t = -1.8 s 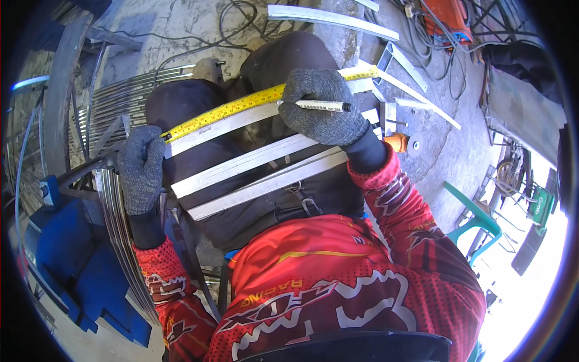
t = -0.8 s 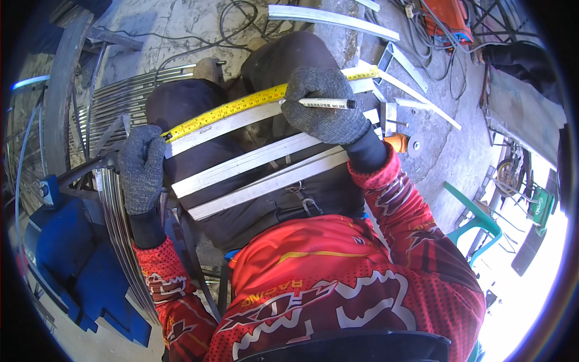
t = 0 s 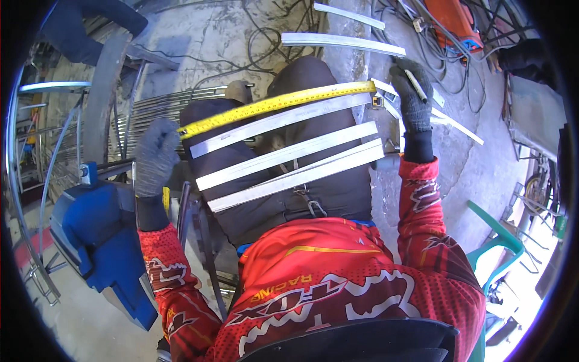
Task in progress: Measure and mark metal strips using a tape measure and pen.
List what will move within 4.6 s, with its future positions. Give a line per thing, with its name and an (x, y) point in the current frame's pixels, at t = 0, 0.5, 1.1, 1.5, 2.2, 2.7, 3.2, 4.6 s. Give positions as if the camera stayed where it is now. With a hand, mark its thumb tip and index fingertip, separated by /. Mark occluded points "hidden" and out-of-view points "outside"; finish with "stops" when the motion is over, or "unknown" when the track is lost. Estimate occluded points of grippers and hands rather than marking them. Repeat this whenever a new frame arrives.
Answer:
yellow tape measure: (280, 101) (291, 26) (389, 66) (395, 59) (411, 72) (418, 76) (436, 81) (426, 79)
white marker pen: (415, 85) (371, 76) (417, 73) (421, 76) (446, 80) (454, 86) (447, 99) (441, 99)
silver metal strip: (280, 119) (280, 119) (286, 65) hidden hidden hidden (222, 49) (207, 62)
left hand: (175, 133)/(174, 129) outside (228, 83)/(219, 87) (242, 104)/(230, 96) (233, 62)/(234, 61) (248, 92)/(246, 91) (173, 97)/(169, 88) (153, 76)/(177, 76)
right hand: (393, 78)/(395, 65) (334, 74)/(335, 59) (390, 58)/(383, 56) (394, 59)/(387, 58) (429, 63)/(420, 57) (447, 77)/(437, 72) (438, 82)/(431, 81) (422, 79)/(413, 77)

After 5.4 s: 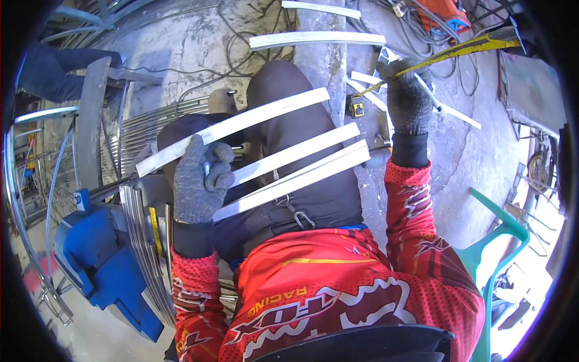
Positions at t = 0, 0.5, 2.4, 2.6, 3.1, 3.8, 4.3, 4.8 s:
yellow tape measure: (412, 69) (416, 64) (336, 80) (349, 8) (321, 13) (296, 82) (254, 113) (251, 129)
white marker pen: (427, 91) (426, 89) (363, 85) (376, 91) (378, 84) (379, 83) (383, 88) (383, 90)
silver metal strip: (233, 125) (253, 128) (268, 128) stops
left hand: (193, 136)/(217, 140) (223, 166)/(223, 148) (329, 47)/(324, 30) (382, 28)/(371, 13) (380, 29)/(363, 12) (220, 72)/(220, 60) (166, 141)/(164, 128) (167, 160)/(166, 153)
right hand: (409, 76)/(398, 67) (408, 72)/(397, 68) (339, 99)/(334, 83) (351, 96)/(349, 81) (351, 90)/(348, 86) (357, 82)/(352, 79) (364, 86)/(359, 84) (359, 91)/(355, 87)

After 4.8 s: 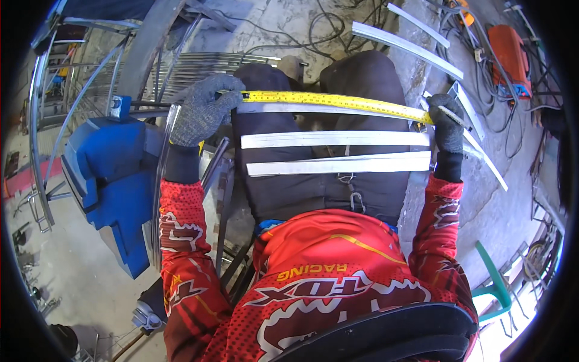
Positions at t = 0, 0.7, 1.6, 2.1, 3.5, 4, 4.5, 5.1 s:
yellow tape measure: (335, 100) (331, 102) (339, 112) (346, 102) (340, 100) (334, 100) stops
white marker pen: (453, 117) (456, 108) (464, 132) (457, 105) (451, 103) (452, 107) (453, 110) (453, 112)
silver metal strip: (327, 110) (327, 110) (342, 107) (338, 117) stops
left hand: (236, 96)/(237, 89) (229, 103)/(234, 95) (238, 105)/(240, 96) (233, 105)/(235, 99) (232, 107)/(235, 101) (239, 104)/(240, 98) stops
right hand: (435, 108)/(430, 104) (432, 95)/(431, 92) (437, 108)/(428, 103) (443, 88)/(434, 88) (435, 88)/(430, 84) (433, 88)/(426, 86) (434, 90)/(426, 90) (438, 91)/(429, 89)

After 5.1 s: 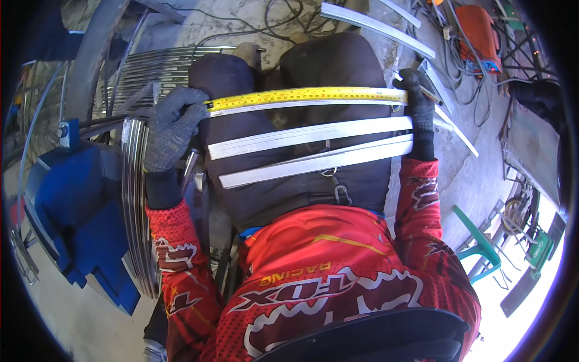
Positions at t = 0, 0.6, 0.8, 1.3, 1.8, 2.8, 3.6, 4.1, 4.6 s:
yellow tape measure: (308, 93) (290, 96) (238, 102) (233, 103) (261, 99) (314, 94) stops
white marker pen: (427, 93) (376, 51) (276, 107) (264, 121) (317, 89) (264, 125) stops
right hand: (412, 74)/(402, 70) (380, 51)/(364, 39) (246, 109)/(245, 92) (238, 122)/(239, 112) (273, 91)/(281, 84) (233, 126)/(238, 118) (235, 129)/(234, 118) stops

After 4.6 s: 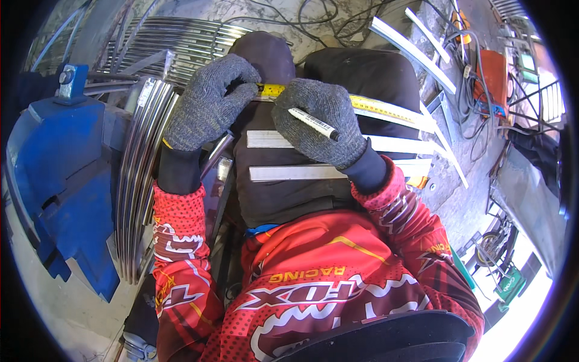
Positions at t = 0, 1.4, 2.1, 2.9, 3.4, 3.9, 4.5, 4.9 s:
yellow tape measure: (362, 103) (311, 94) (345, 101) (323, 98) stops
white marker pen: (310, 122) (364, 117) (414, 135) (363, 130) stops
right hand: (279, 122)/(279, 109) (323, 110)/(335, 106) (387, 122)/(396, 116) (330, 122)/(340, 119) (327, 123)/(336, 120) (326, 123)/(335, 118) (330, 121)/(337, 117) (331, 120)/(338, 117)

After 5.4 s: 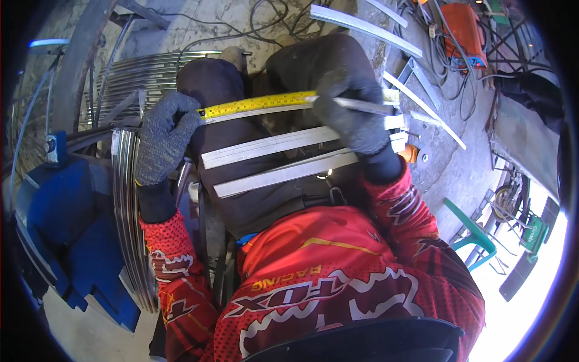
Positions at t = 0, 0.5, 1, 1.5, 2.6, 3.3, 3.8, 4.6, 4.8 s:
yellow tape measure: (289, 99) (299, 90) (304, 79) (316, 60) (389, 168) (331, 195) (323, 166) (318, 162) (317, 162)
white marker pen: (355, 104) (457, 124) (426, 118) (365, 97) (414, 189) (348, 197) (341, 138) stops
silver metal strip: (289, 108) (289, 108) (289, 108) (289, 108) (289, 108) (300, 96) (306, 88) (299, 80) (296, 81)
left hand: (195, 114)/(194, 109) (184, 118)/(181, 110) (147, 91)/(150, 79) outside (352, 183)/(361, 163) (276, 121)/(274, 124) (247, 84)/(247, 87) stops
right hand: (316, 100)/(327, 98) (445, 98)/(443, 98) (417, 100)/(415, 96) (365, 94)/(371, 89) (394, 177)/(409, 161) (331, 200)/(328, 179) (325, 144)/(324, 122) (327, 136)/(323, 119) (326, 136)/(323, 120)

